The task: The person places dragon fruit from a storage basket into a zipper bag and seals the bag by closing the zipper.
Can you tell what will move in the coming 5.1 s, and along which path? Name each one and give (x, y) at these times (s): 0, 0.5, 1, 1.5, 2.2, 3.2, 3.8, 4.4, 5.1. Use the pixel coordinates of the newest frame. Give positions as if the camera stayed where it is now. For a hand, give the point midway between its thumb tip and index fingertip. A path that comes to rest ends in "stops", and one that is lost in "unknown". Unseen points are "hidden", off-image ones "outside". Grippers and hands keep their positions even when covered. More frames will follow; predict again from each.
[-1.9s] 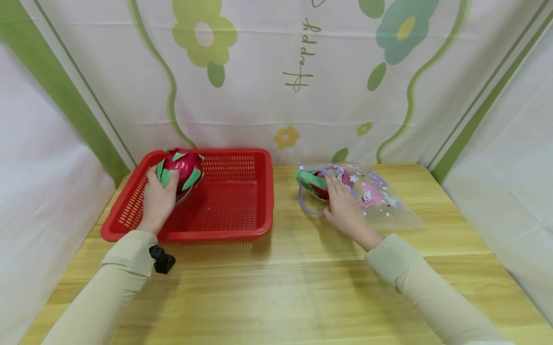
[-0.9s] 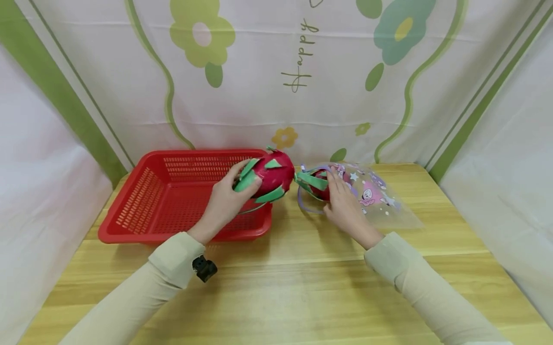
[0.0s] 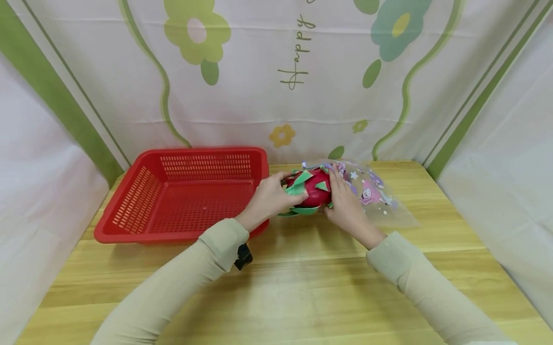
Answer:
right hand: (328, 188) (326, 189) (326, 188) (333, 199) (327, 197) (324, 193) (321, 202) stops

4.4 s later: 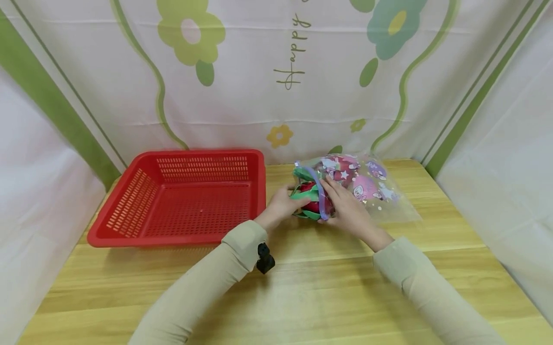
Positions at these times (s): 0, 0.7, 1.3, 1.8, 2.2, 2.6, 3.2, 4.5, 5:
red dragon fruit with green leaves: (313, 199) (314, 198) (318, 196) (318, 195) (318, 196) (320, 197) (326, 198) (340, 193) (356, 186)
left hand: (303, 190) (295, 190) (293, 191) (298, 193) (301, 194) (300, 199) (305, 191) (314, 187) (308, 182)
right hand: (320, 201) (322, 200) (326, 199) (324, 197) (324, 198) (323, 199) (327, 199) (332, 187) (341, 179)

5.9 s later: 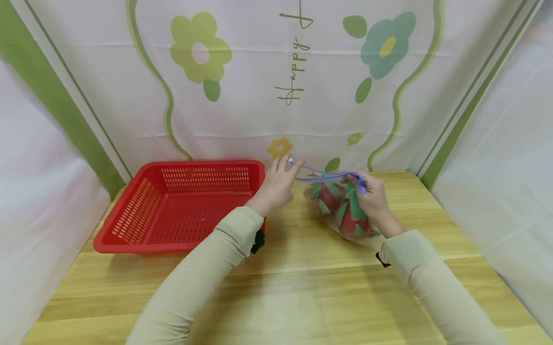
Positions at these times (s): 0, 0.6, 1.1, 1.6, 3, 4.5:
red dragon fruit with green leaves: (354, 216) (347, 210) (343, 205) (334, 204) (332, 205) hidden
clear printed zipper bag with purple zip: (341, 201) (331, 197) (326, 190) (318, 187) (316, 190) hidden
red dragon fruit with green leaves: (327, 196) (309, 200) (305, 198) (296, 197) (293, 202) hidden
left hand: (295, 175) (291, 175) (290, 166) (294, 157) (275, 155) unknown
right hand: (347, 177) (345, 161) (357, 149) (366, 148) (371, 142) unknown

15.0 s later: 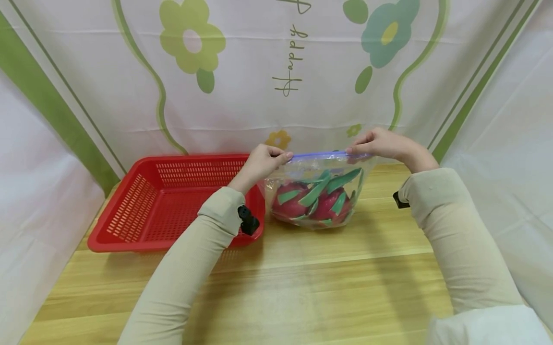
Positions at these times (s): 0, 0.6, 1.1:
right hand: (349, 155) (362, 152) unknown

